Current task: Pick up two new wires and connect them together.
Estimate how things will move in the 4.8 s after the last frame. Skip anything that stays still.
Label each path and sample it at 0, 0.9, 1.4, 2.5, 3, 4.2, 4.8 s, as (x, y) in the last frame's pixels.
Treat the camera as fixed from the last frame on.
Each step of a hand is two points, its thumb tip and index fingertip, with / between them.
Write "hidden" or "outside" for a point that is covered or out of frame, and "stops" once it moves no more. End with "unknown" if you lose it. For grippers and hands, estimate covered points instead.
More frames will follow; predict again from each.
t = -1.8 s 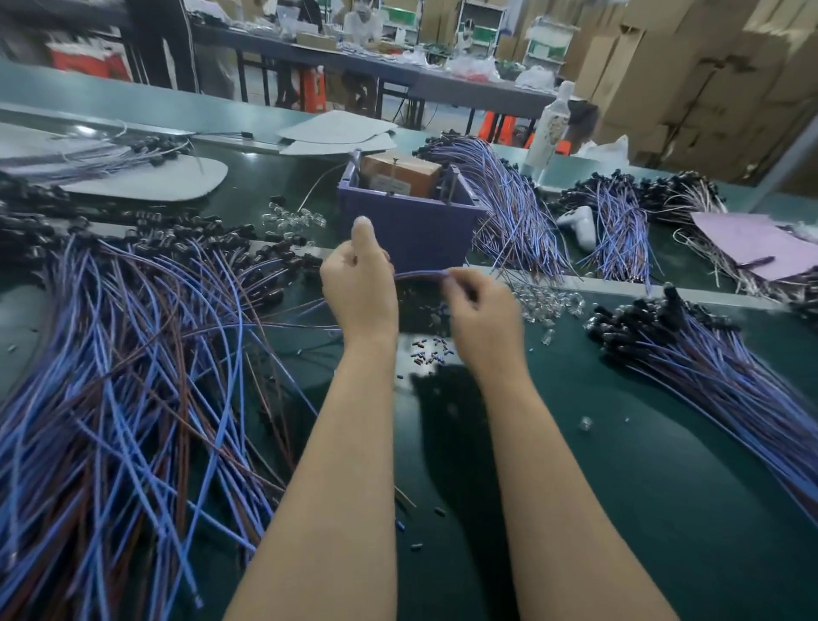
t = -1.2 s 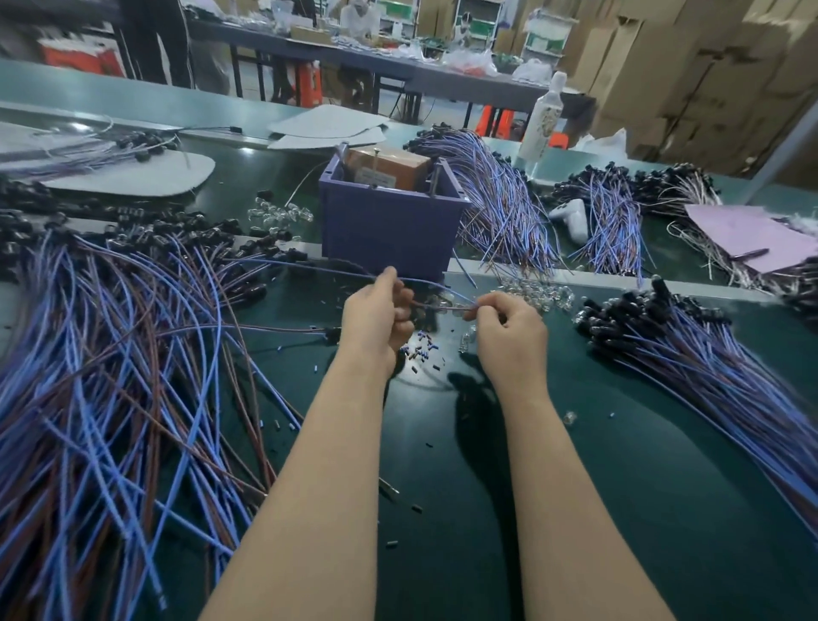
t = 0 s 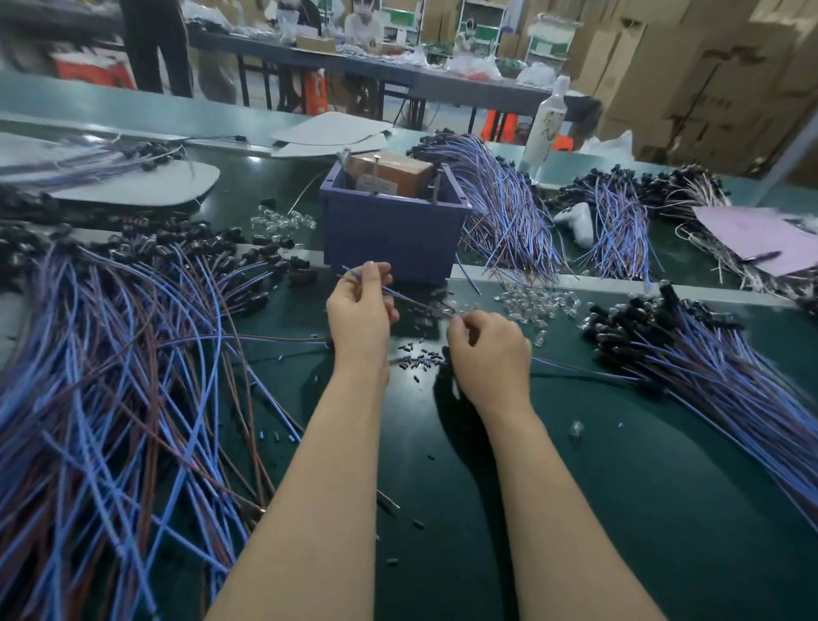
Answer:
blue and brown wire pair with bulb socket: (492, 343) (531, 374) (518, 374) (460, 350) (429, 360) stops
left hand: (366, 263)/(391, 271) (368, 280)/(353, 264) (436, 286)/(444, 295) (402, 276)/(415, 284) (401, 279)/(418, 287) (400, 278)/(416, 288) (403, 278)/(415, 281)
right hand: (458, 313)/(454, 330) (463, 303)/(452, 305) (448, 306)/(442, 304) (488, 304)/(485, 301) (438, 312)/(437, 277) (436, 314)/(437, 282) (434, 313)/(431, 286)

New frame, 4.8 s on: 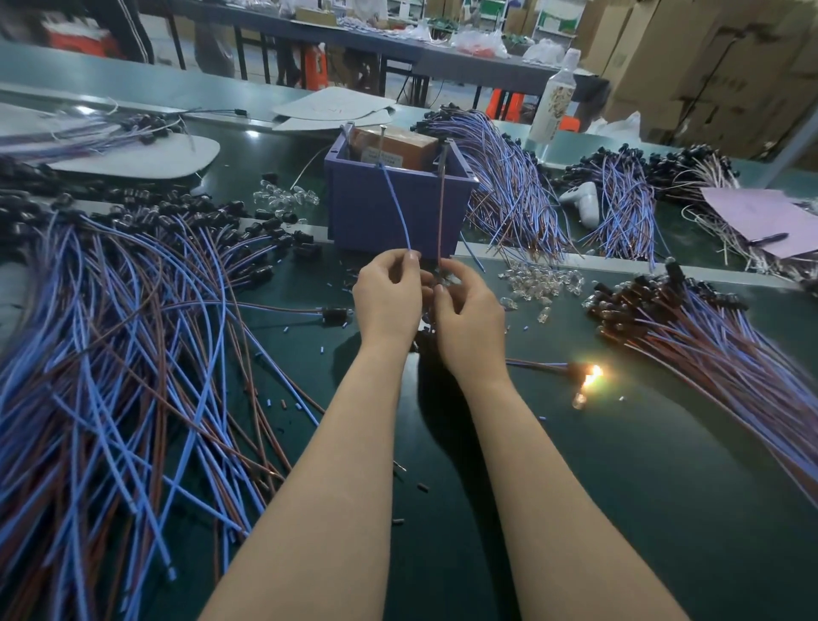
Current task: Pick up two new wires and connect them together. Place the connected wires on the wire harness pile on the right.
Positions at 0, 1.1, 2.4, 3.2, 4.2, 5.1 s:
blue and brown wire pair with bulb socket: (432, 335) outside hidden hidden hidden hidden
blue and brown wire pair with bulb socket: (248, 306) hidden (429, 234) (452, 266) (502, 284) (467, 315)
left hand: (409, 252)/(421, 255) (783, 328)/(784, 332) (406, 188)/(427, 262) (425, 248)/(447, 262) (408, 253)/(393, 226) (450, 261)/(460, 268)
right hand: (440, 287)/(437, 260) outside/(817, 384) (456, 240)/(445, 239) (474, 268)/(467, 275) (473, 264)/(463, 264) (454, 280)/(442, 279)

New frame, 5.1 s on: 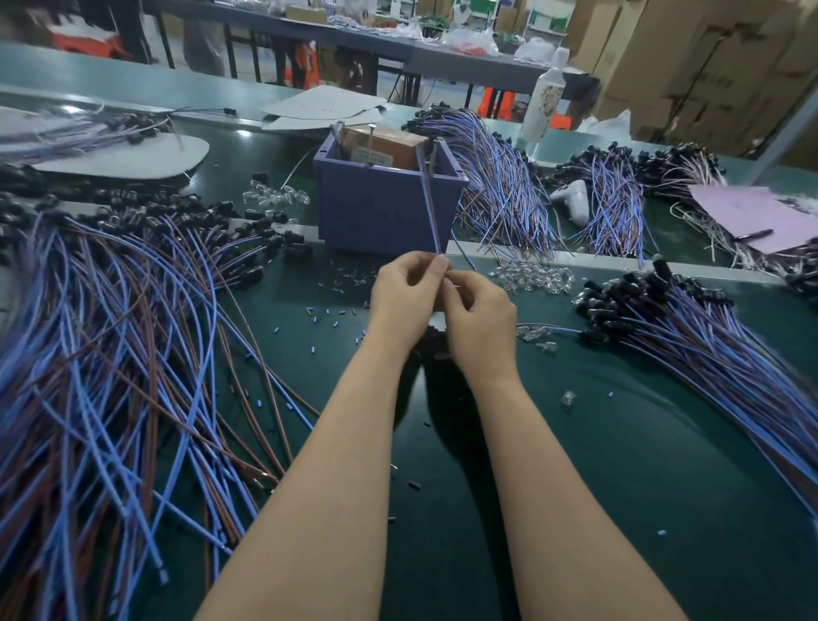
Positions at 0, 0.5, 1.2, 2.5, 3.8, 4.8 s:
blue and brown wire pair with bulb socket: (458, 314) (431, 313) (426, 320) (811, 273) hidden hidden
left hand: (441, 260)/(451, 267) (387, 248)/(406, 254) (398, 251)/(414, 254) (706, 238)/(726, 250) (244, 170)/(251, 147) (480, 258)/(485, 278)
right hand: (444, 279)/(433, 278) (445, 281)/(445, 255) (436, 289)/(426, 260) outside (260, 293)/(256, 307) (505, 248)/(490, 256)

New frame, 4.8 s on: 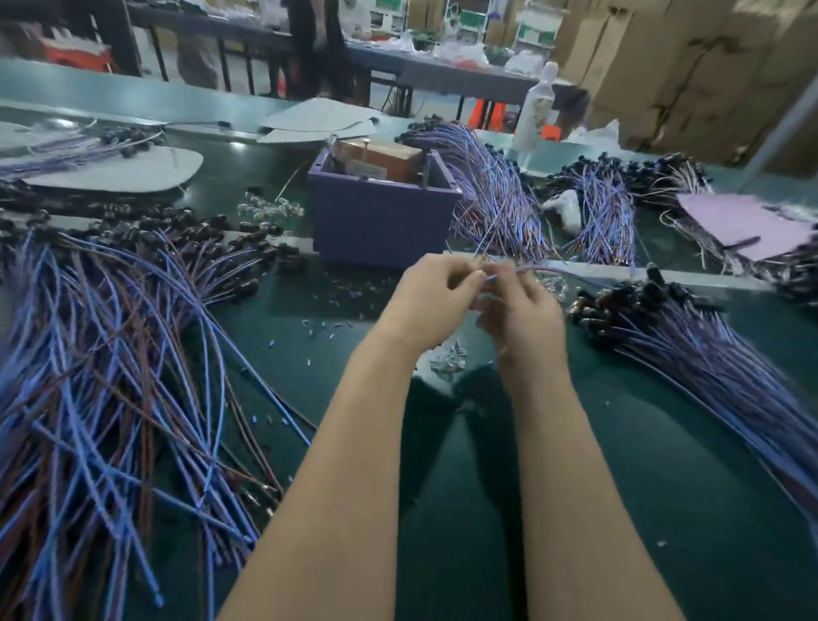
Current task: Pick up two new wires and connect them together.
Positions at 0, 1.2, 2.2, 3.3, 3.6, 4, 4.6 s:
blue and brown wire pair with bulb socket: (511, 270) (529, 277) (581, 297) (421, 345) (420, 340) (424, 338) (422, 350)
left hand: (477, 270)/(482, 290) (422, 274)/(423, 284) (330, 264)/(334, 266) (410, 266)/(426, 268) (414, 264)/(428, 270) (389, 247)/(405, 255) (411, 260)/(423, 266)
right hand: (501, 260)/(486, 268) (515, 268)/(511, 276) (559, 282)/(556, 286) (415, 292)/(402, 295) (432, 286)/(422, 290) (461, 268)/(467, 251) (427, 289)/(426, 264)

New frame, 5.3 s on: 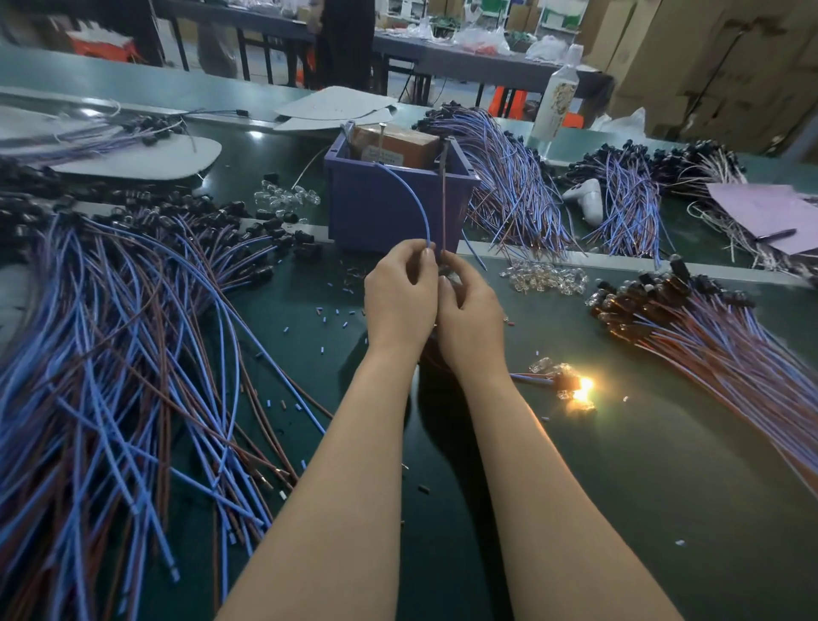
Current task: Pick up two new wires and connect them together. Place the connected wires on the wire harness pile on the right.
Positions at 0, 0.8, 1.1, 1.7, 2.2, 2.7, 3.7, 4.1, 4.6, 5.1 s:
blue and brown wire pair with bulb socket: (435, 339) (434, 344) (434, 342) (433, 342) (484, 279) outside (794, 371) hidden hidden hidden
left hand: (425, 248)/(432, 243) (426, 252)/(433, 247) (427, 251)/(433, 243) (426, 249)/(430, 241) (495, 188)/(503, 192) (749, 227)/(728, 299) (705, 288)/(717, 317) (394, 169)/(411, 157) (218, 183)/(217, 162) (246, 168)/(247, 145)
right hand: (440, 277)/(436, 250) (438, 277)/(431, 254) (439, 277)/(431, 252) (439, 275)/(431, 251) (472, 258)/(460, 241) outside (779, 356)/(785, 334) (405, 265)/(394, 266) unknown

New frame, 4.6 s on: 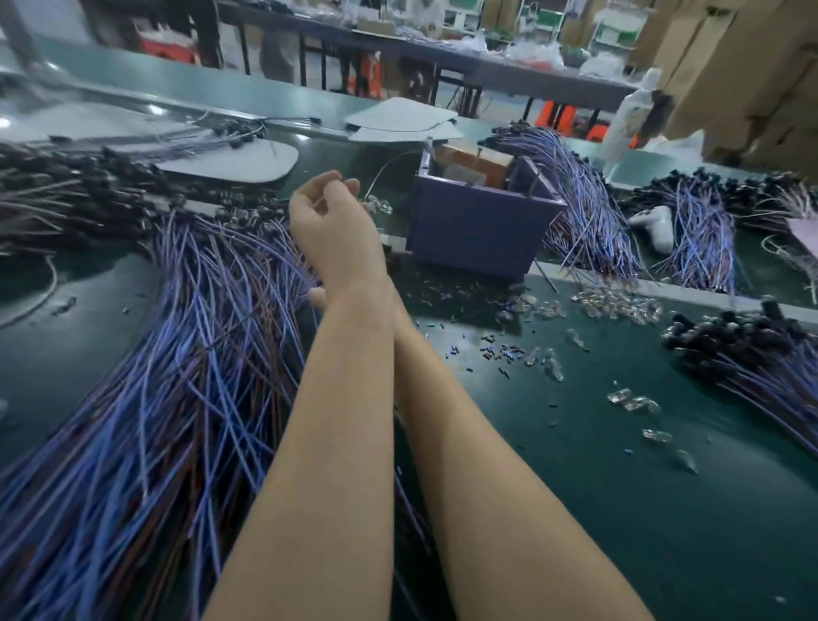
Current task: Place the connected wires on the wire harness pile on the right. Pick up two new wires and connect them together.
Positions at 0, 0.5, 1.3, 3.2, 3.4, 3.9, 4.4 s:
blue and brown wire pair with bulb socket: hidden (433, 328) (522, 309) (472, 281) (471, 255) (447, 321) (398, 355)
left hand: (337, 196)/(340, 177) (366, 184)/(374, 165) (488, 234)/(466, 286) (366, 164)/(365, 148) (353, 186)/(353, 179) (585, 287)/(572, 299) (541, 287)/(535, 286)

